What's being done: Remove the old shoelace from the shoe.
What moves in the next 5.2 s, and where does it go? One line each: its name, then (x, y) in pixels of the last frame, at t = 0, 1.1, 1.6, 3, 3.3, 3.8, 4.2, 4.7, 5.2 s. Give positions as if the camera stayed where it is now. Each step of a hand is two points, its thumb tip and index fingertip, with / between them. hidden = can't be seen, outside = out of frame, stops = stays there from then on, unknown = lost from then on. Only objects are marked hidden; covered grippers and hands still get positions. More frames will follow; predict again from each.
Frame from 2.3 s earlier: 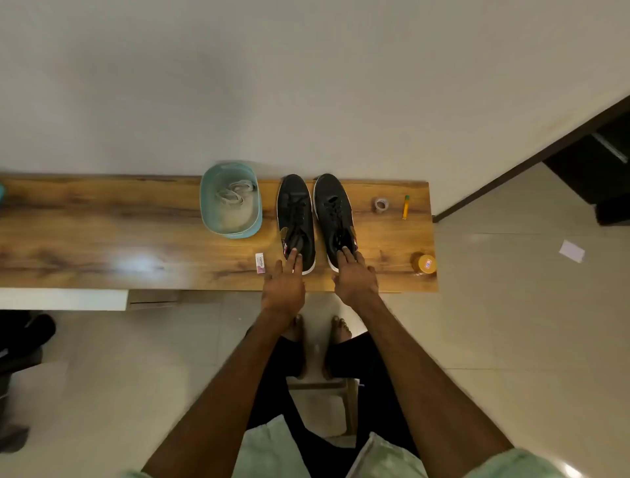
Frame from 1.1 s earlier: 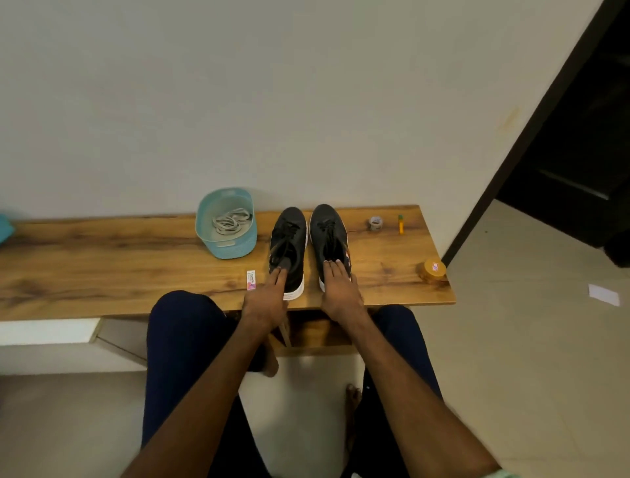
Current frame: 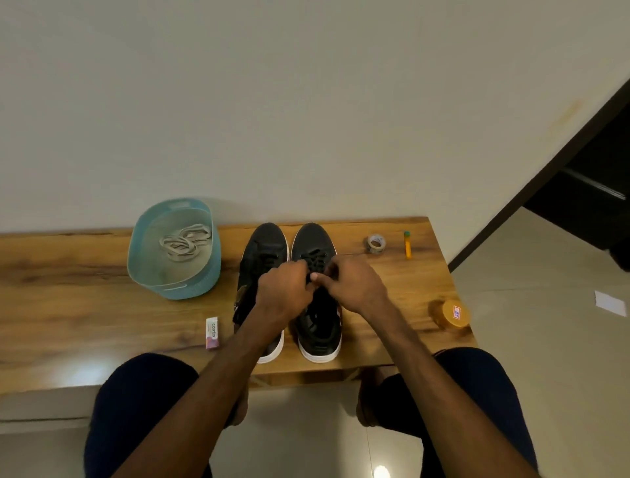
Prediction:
black shoelace: (316, 266) (342, 264) (321, 269) (336, 276) (319, 267) (313, 269) (313, 271) (327, 271) (330, 266)
left hand: (315, 275)/(304, 276) (312, 281)/(310, 263) (312, 279)/(312, 269) (320, 268)/(320, 270) (267, 216)/(277, 232) (293, 291)/(290, 309) (289, 279)/(282, 278) (320, 285)/(315, 268) (292, 244)/(299, 260)
right hand: (315, 274)/(326, 277) (382, 240)/(377, 248) (327, 276)/(325, 273) (369, 281)/(378, 254) (338, 267)/(338, 258) (321, 281)/(316, 271) (323, 271)/(323, 271) (346, 232)/(335, 265) (408, 215)/(390, 214)

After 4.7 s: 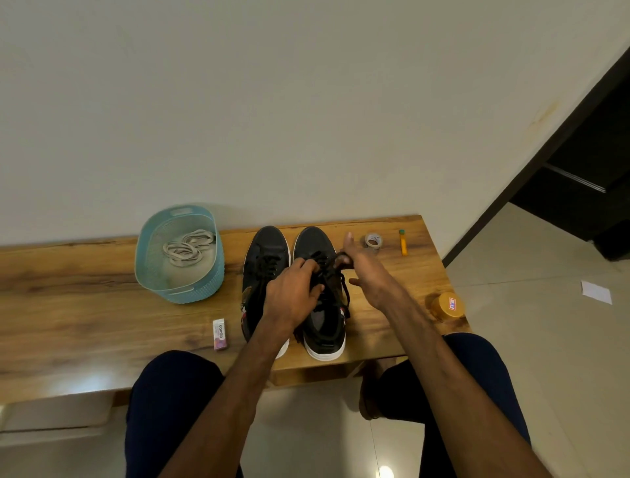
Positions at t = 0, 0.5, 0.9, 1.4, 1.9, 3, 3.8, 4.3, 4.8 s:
left hand: (323, 283)/(318, 267) (296, 244)/(304, 259) (259, 251)/(249, 278) (292, 283)/(276, 293) (321, 285)/(317, 269) (324, 284)/(320, 278) (284, 246)/(294, 254) (316, 268)/(310, 270) (321, 275)/(317, 274)
right hand: (346, 231)/(337, 262) (404, 213)/(387, 213) (378, 246)/(370, 252) (331, 274)/(342, 277) (343, 299)/(354, 279) (331, 295)/(347, 287) (324, 291)/(336, 274) (326, 291)/(349, 265) (326, 290)/(347, 264)

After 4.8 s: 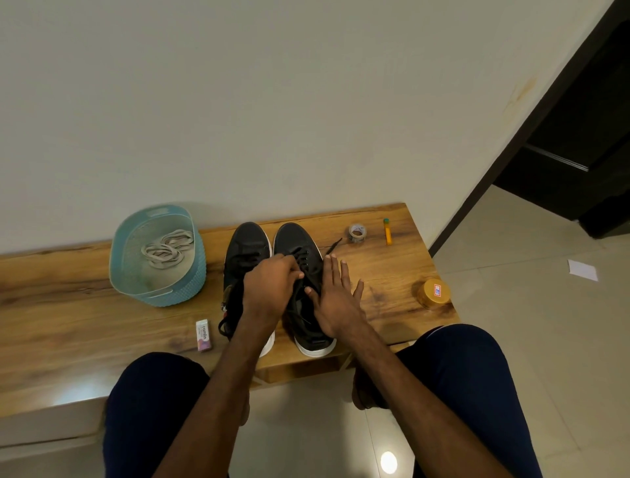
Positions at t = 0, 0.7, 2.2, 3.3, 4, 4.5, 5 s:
black shoelace: (303, 267) (301, 265) (298, 260) (306, 262) (314, 265) (319, 263) (310, 262)
left hand: (302, 269)/(298, 268) (298, 264)/(294, 265) (297, 289)/(300, 259) (295, 298)/(297, 267) (297, 297)/(298, 267) (297, 293)/(296, 268) (298, 276)/(289, 247)
right hand: (308, 284)/(330, 256) (308, 285)/(330, 259) (312, 264)/(307, 268) (333, 241)/(331, 241) (340, 249)/(342, 244) (356, 236)/(361, 237) (325, 251)/(338, 230)

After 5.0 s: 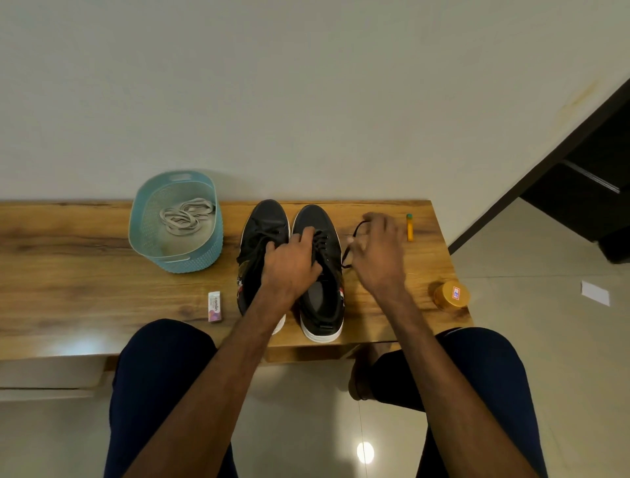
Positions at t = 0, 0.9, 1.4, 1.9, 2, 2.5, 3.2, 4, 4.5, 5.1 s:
black sneaker with white sole: (318, 273) (320, 275) (322, 275) (319, 276) (319, 276) (319, 277) (319, 276) (318, 278) (320, 280) (323, 287)
black shoelace: (332, 247) (327, 246) (325, 246) (321, 249) (314, 243) (320, 250) (317, 247) (319, 249) (316, 248) (320, 256)
left hand: (318, 260)/(312, 230) (306, 239)/(303, 238) (311, 222)/(308, 242) (322, 240)/(310, 245) (298, 211)/(295, 223) (317, 247)/(313, 249) (306, 240)/(301, 236) (311, 280)/(314, 249) (310, 285)/(317, 243) (308, 292)/(322, 253)
right hand: (349, 238)/(364, 219) (330, 272)/(344, 235) (326, 266)/(344, 236) (326, 272)/(349, 235) (327, 272)/(349, 235) (327, 272)/(348, 235) (327, 273)/(348, 235) (323, 267)/(324, 244) (321, 252)/(314, 260) (325, 258)/(332, 255)

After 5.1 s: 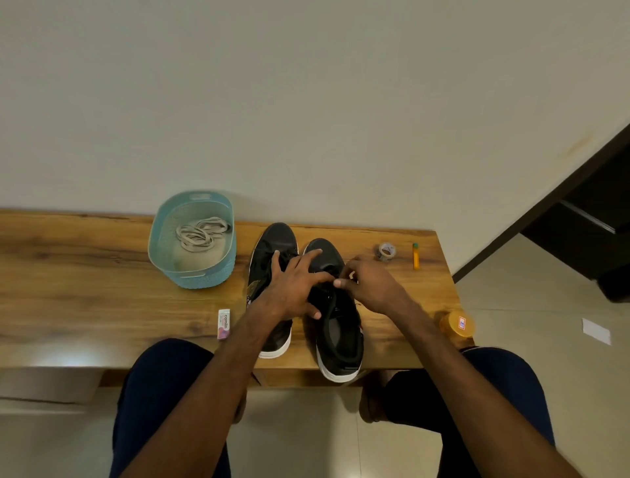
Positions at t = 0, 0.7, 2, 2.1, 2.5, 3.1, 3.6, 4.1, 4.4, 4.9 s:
black shoelace: (332, 279) (334, 283) (338, 284) (347, 286) (340, 287) (361, 293) (340, 278) (329, 277) stops
left hand: (318, 314)/(333, 276) (325, 314)/(331, 274) (332, 317)/(330, 273) (332, 317)/(330, 272) (333, 316)/(331, 272) (342, 296)/(331, 274) (336, 289)/(329, 273) (315, 259)/(314, 261) (335, 276)/(331, 275) (336, 268)/(321, 280)
right hand: (337, 281)/(343, 279) (336, 285)/(339, 285) (341, 285)/(342, 281) (353, 272)/(353, 271) (341, 288)/(341, 281) (371, 264)/(375, 266) (337, 299)/(344, 270) (338, 303)/(345, 271) (331, 311)/(338, 262) (326, 305)/(330, 264)

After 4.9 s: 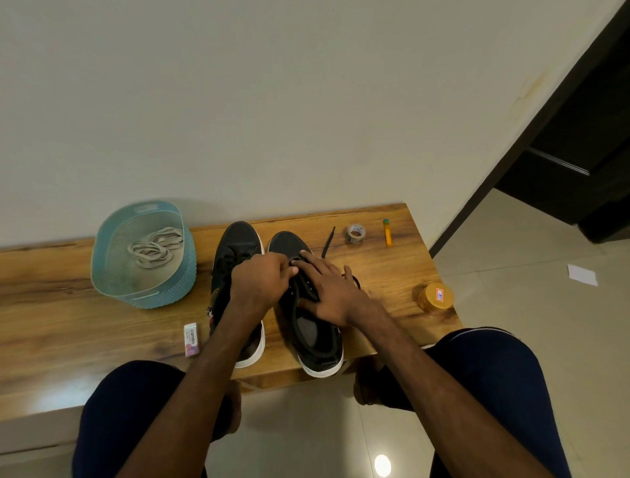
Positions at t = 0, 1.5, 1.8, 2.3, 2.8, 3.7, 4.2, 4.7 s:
black shoelace: (296, 270) (283, 275) (278, 272) (271, 275) (263, 271) (291, 273) (291, 273) (308, 267)
left hand: (297, 262)/(284, 276) (260, 247)/(254, 248) (259, 259)/(252, 242) (259, 250)/(258, 249) (221, 244)/(224, 241) (295, 302)/(289, 260) (293, 295)/(283, 249) (314, 309)/(294, 259)
right hand: (294, 301)/(294, 258) (297, 301)/(296, 256) (297, 303)/(304, 250) (297, 306)/(309, 248) (297, 304)/(311, 248) (310, 256)/(308, 264) (295, 273)/(300, 273) (322, 249)/(324, 250)

